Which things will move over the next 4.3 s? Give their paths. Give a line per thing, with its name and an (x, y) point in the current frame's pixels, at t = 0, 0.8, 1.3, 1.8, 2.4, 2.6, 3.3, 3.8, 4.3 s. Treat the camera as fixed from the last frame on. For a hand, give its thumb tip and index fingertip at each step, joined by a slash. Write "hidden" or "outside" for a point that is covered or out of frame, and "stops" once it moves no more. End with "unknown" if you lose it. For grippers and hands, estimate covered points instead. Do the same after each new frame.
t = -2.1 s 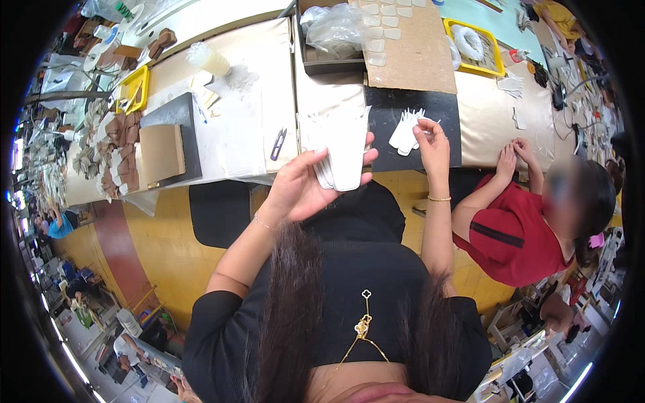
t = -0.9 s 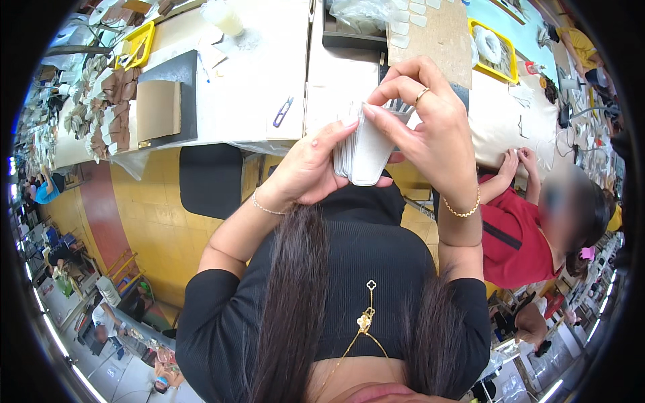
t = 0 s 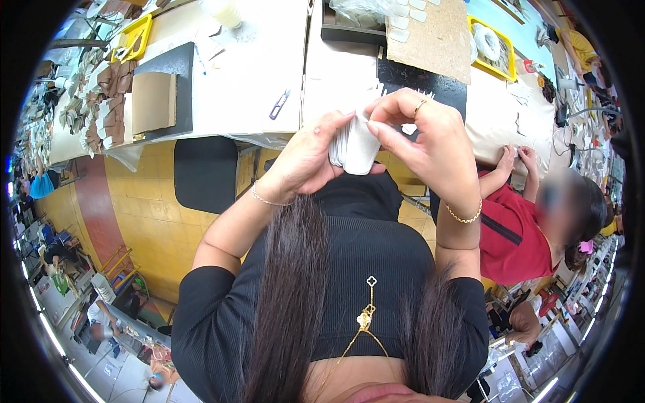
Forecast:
white leather piece with tape ends: (362, 146) (373, 181) (368, 159) (369, 165) (369, 163) (370, 162) (374, 159) (372, 159) (364, 151)
left hand: (346, 106)/(370, 113) (338, 112)/(361, 111) (358, 184)/(380, 129) (355, 181)/(374, 139) (359, 180)/(375, 136) (364, 171)/(377, 132) (364, 178)/(378, 135) (364, 160)/(378, 135) (353, 139)/(376, 111)
right hand: (376, 130)/(383, 124) (381, 194)/(380, 181) (363, 141)/(368, 121) (366, 162)/(348, 133) (364, 148)/(342, 119) (365, 144)/(347, 113) (375, 131)/(359, 97) (374, 128)/(362, 87) (431, 118)/(437, 106)

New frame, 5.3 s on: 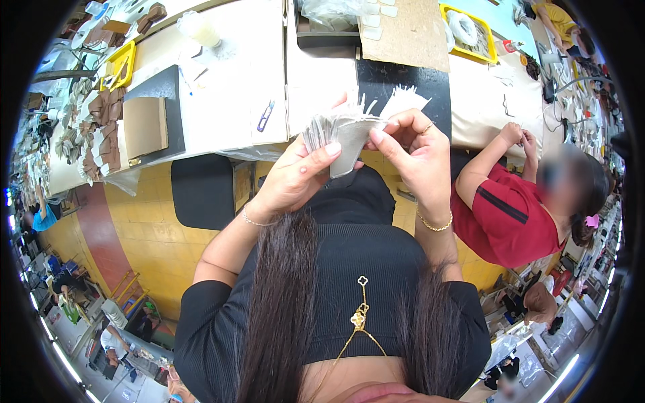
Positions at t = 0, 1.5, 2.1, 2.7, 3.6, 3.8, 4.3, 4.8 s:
stack of white leather pieces: (324, 136) (334, 133) (338, 137) (333, 147) (325, 135) (328, 133) (333, 128) (333, 129)
white leather piece with tape ends: (351, 143) (404, 109) hidden hidden hidden hidden hidden hidden
white leather piece with tape ends: hidden (340, 135) (348, 140) (344, 147) (335, 143) (340, 145) (358, 118) (359, 130)
left hand: (342, 145)/(336, 97) (319, 120)/(345, 101) (318, 112)/(348, 103) (326, 115)/(349, 113) (315, 116)/(332, 109) (320, 118)/(335, 108) (325, 108)/(340, 103) (350, 159)/(355, 115)
right hand: (374, 135)/(381, 134) (423, 108)/(431, 105) (364, 108)/(365, 88) (347, 118)/(351, 111) (345, 132)/(350, 133) (351, 130)/(352, 129) (377, 105)/(377, 105) (354, 132)/(360, 93)

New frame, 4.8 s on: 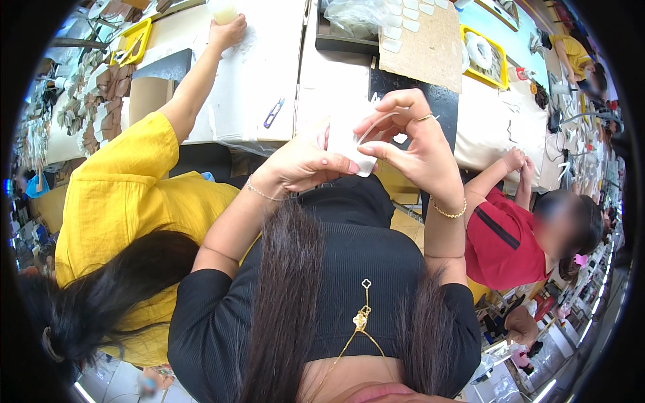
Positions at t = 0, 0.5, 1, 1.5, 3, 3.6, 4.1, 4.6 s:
stack of white leather pieces: (345, 137) (347, 139) (348, 136) (361, 145) (360, 135) (345, 119) (343, 114) (331, 105)
white leather piece with tape ends: (371, 141) (369, 151) (369, 153) (377, 161) (374, 140) (375, 127) stops
left hand: (358, 169)/(368, 126) (358, 169)/(369, 127) (363, 158)/(369, 127) (368, 171)/(378, 136) (366, 140)/(370, 92) (364, 135)/(360, 81) (366, 130)/(359, 77) (354, 116)/(344, 67)
right hand: (367, 143)/(378, 106) (367, 140)/(363, 112) (368, 135)/(363, 112) (378, 126)/(377, 97) (402, 130)/(415, 122) (389, 124)/(402, 113) (385, 124)/(393, 120) (384, 140)/(393, 133)

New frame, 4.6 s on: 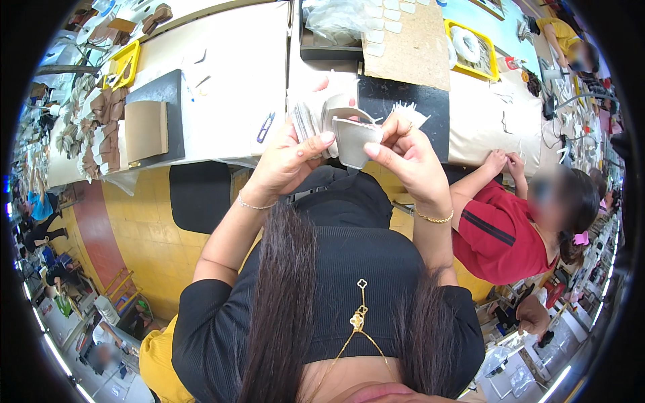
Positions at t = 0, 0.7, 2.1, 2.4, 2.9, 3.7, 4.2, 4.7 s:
stack of white leather pieces: (312, 123) (331, 130) (336, 147) (335, 144) (339, 149) (334, 151) stops
white leather piece with tape ends: (355, 141) (427, 122) hidden hidden hidden hidden hidden hidden
white leather piece with tape ends: hidden (340, 131) (356, 150) (368, 186) (422, 124) hidden hidden hidden
white leather piece with tape ends: hidden hidden hidden (341, 146) (345, 149) (383, 132) (402, 124) hidden
left hand: (334, 133)/(323, 82) (329, 134)/(336, 100) (339, 147)/(346, 107) (330, 143)/(342, 104) (329, 144)/(347, 106) (321, 136)/(345, 117) (318, 133)/(352, 114) (321, 132)/(354, 119)
right hand: (367, 152)/(376, 144) (432, 128)/(436, 124) (379, 144)/(388, 139) (403, 167)/(407, 159) (436, 121)/(442, 118) (401, 133)/(410, 134) (417, 122)/(425, 123) (370, 131)/(374, 127)

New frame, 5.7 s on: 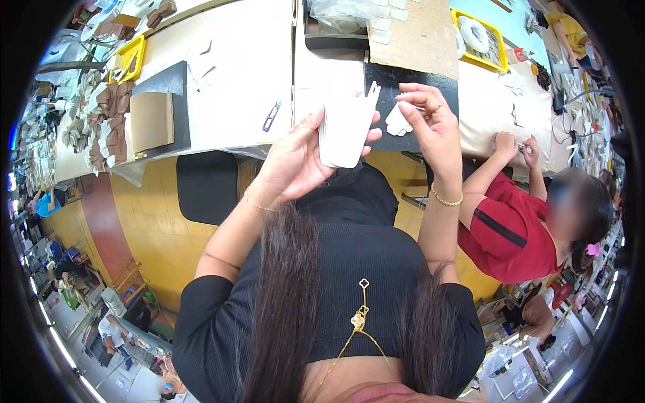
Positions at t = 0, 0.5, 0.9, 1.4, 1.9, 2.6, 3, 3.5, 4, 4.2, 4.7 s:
stack of white leather pieces: (345, 129) (334, 127) (333, 120) (334, 120) (335, 125) (341, 128) (332, 125) (316, 122) (325, 112) (324, 113) (316, 101)
white leather piece with tape ends: (349, 131) (343, 126) (381, 105) (409, 110) hidden hidden hidden hidden hidden hidden hidden
white leather piece with tape ends: hidden hidden (335, 121) (337, 122) (340, 126) (347, 129) (355, 122) (338, 120) (346, 115) (351, 117) (427, 100)
left hand: (319, 101)/(357, 94) (318, 103)/(347, 92) (308, 98)/(339, 91) (306, 97)/(345, 94) (312, 100)/(349, 96) (324, 104)/(356, 102) (323, 108)/(341, 103) (320, 124)/(320, 98) (333, 120)/(327, 81) (332, 118)/(325, 79) (311, 95)/(315, 77)
right hand: (403, 111)/(403, 102) (357, 112)/(373, 109) (400, 98)/(412, 106) (420, 110)/(434, 112) (358, 105)/(366, 108) (366, 115)/(379, 118) (374, 109)/(384, 113) (359, 104)/(360, 108) (355, 107)/(363, 100) (355, 114)/(364, 95) (433, 99)/(432, 100)

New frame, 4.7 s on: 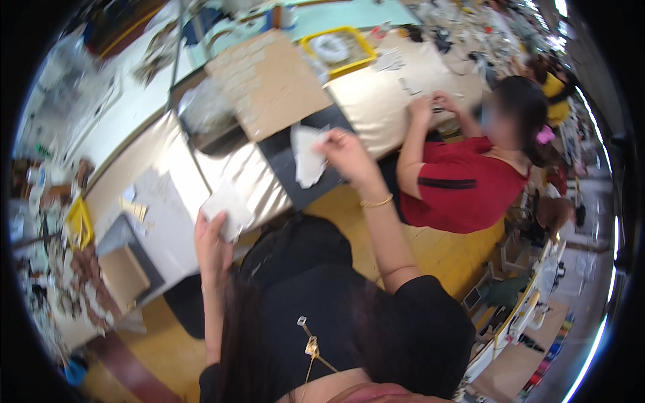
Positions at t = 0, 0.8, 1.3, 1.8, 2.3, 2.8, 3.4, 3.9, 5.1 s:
stack of white leather pieces: (228, 212) (247, 219) (245, 230) (247, 234) (242, 225) (248, 235) (232, 230) (241, 230) (244, 234)
white leather piece with tape ends: hidden hidden hidden hidden (244, 224) (252, 228) (266, 228) (270, 220) (269, 215)
left hand: (221, 211)/(218, 192) (215, 211)/(240, 192) (216, 220)/(239, 199) (222, 223)/(241, 201) (212, 222)/(236, 200) (253, 236)/(237, 201) (242, 234)/(223, 203) (262, 250)/(229, 204) (268, 256)/(237, 205)
right hand: (314, 148)/(315, 147) (292, 155)/(288, 159) (264, 186)/(268, 195) (265, 191)/(269, 193) (277, 180)/(273, 166) (260, 200)/(260, 193) (282, 215)/(285, 210) (272, 222)/(270, 196) (266, 226)/(247, 199)

